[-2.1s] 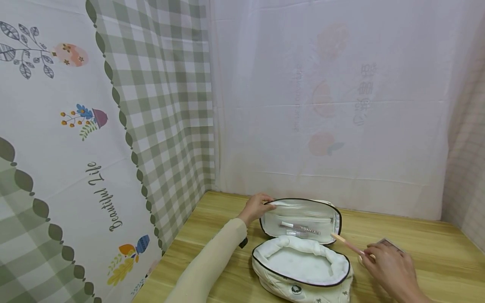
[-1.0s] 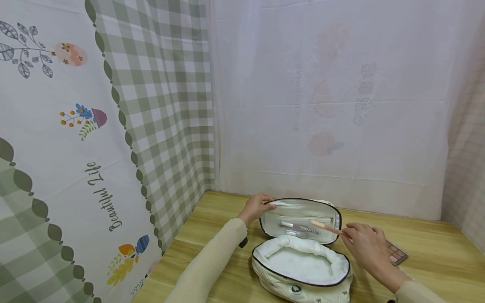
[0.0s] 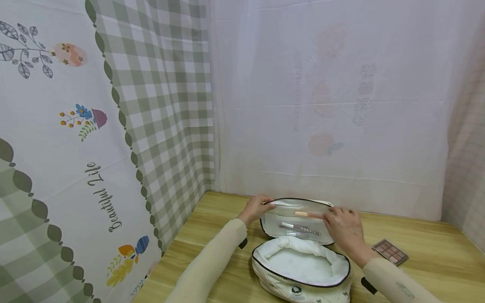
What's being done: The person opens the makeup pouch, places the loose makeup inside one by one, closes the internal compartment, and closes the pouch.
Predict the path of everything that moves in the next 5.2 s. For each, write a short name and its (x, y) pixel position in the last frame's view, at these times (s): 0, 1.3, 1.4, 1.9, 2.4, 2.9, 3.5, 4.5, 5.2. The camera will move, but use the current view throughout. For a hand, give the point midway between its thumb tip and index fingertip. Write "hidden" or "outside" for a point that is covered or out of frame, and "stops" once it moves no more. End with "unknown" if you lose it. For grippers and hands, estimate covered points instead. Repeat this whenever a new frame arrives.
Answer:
slim pink makeup stick with peach tip: (313, 215) (298, 226) stops
left hand: (281, 206) (282, 206) (281, 206) (282, 206) (282, 205) (280, 203) (278, 214) (247, 225) (233, 237)
right hand: (330, 221) (319, 222) (320, 222) (325, 223) (332, 226) (333, 227) (328, 240) (338, 274) (339, 280)

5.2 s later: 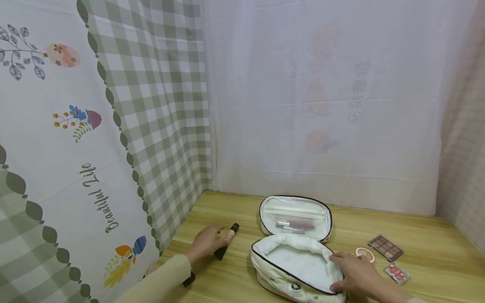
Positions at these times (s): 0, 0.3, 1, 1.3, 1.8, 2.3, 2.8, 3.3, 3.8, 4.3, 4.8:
beige and black foundation tube: (227, 241) (227, 240) (227, 240) (226, 239) (227, 232) (234, 220) (257, 220) (279, 232) (290, 244) (294, 250) (295, 251)
left hand: (231, 236) (230, 240) (229, 248) (228, 247) (227, 237) (235, 225) (257, 224) (277, 235) (288, 245) (293, 250) (291, 253)

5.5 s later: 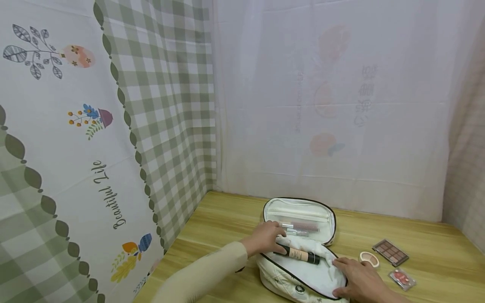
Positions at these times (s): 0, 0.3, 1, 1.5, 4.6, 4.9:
nine-pan eyeshadow palette: (390, 252) (390, 252) (390, 252) (390, 252) hidden (383, 239)
left hand: (291, 248) (282, 242) (275, 253) (271, 261) (270, 269) (270, 269)
right hand: (338, 281) (338, 281) (338, 278) (340, 270) unknown

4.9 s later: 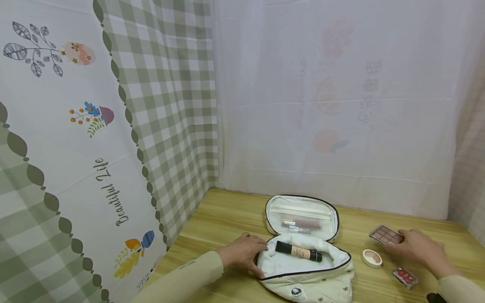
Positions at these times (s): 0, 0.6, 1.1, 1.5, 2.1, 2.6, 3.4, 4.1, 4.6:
nine-pan eyeshadow palette: (386, 237) (365, 229) (345, 230) (323, 235) (298, 247) (289, 263) (283, 263) stops
right hand: (399, 239) (377, 232) (356, 234) (335, 240) (309, 252) (299, 267) (292, 267) (297, 259) (310, 246)

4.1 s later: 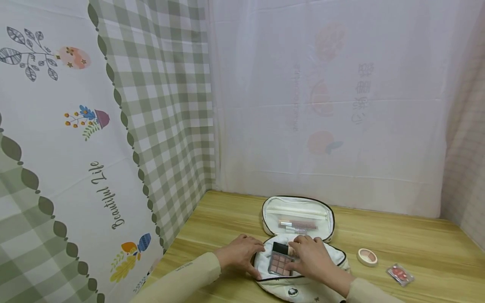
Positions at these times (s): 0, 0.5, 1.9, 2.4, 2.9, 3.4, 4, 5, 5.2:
round white compact: (368, 257) (368, 257) (368, 257) (368, 257) (367, 256) (366, 255) (356, 243) (338, 240) (333, 240)
right hand: (294, 259) (306, 246) (368, 243) (371, 254) (373, 258) (371, 256) (361, 245) (342, 243) (338, 245)

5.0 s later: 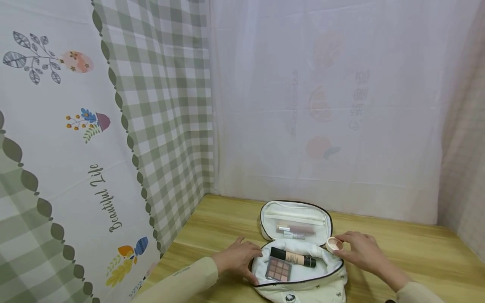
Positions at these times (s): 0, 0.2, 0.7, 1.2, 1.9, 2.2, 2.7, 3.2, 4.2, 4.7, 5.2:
round white compact: (335, 245) (331, 246) (326, 246) (320, 252) (311, 263) (305, 268) (300, 269) stops
right hand: (339, 248) (335, 250) (331, 251) (325, 255) (315, 270) (310, 274) (304, 277) (305, 274) (376, 259) (401, 272) (404, 285)

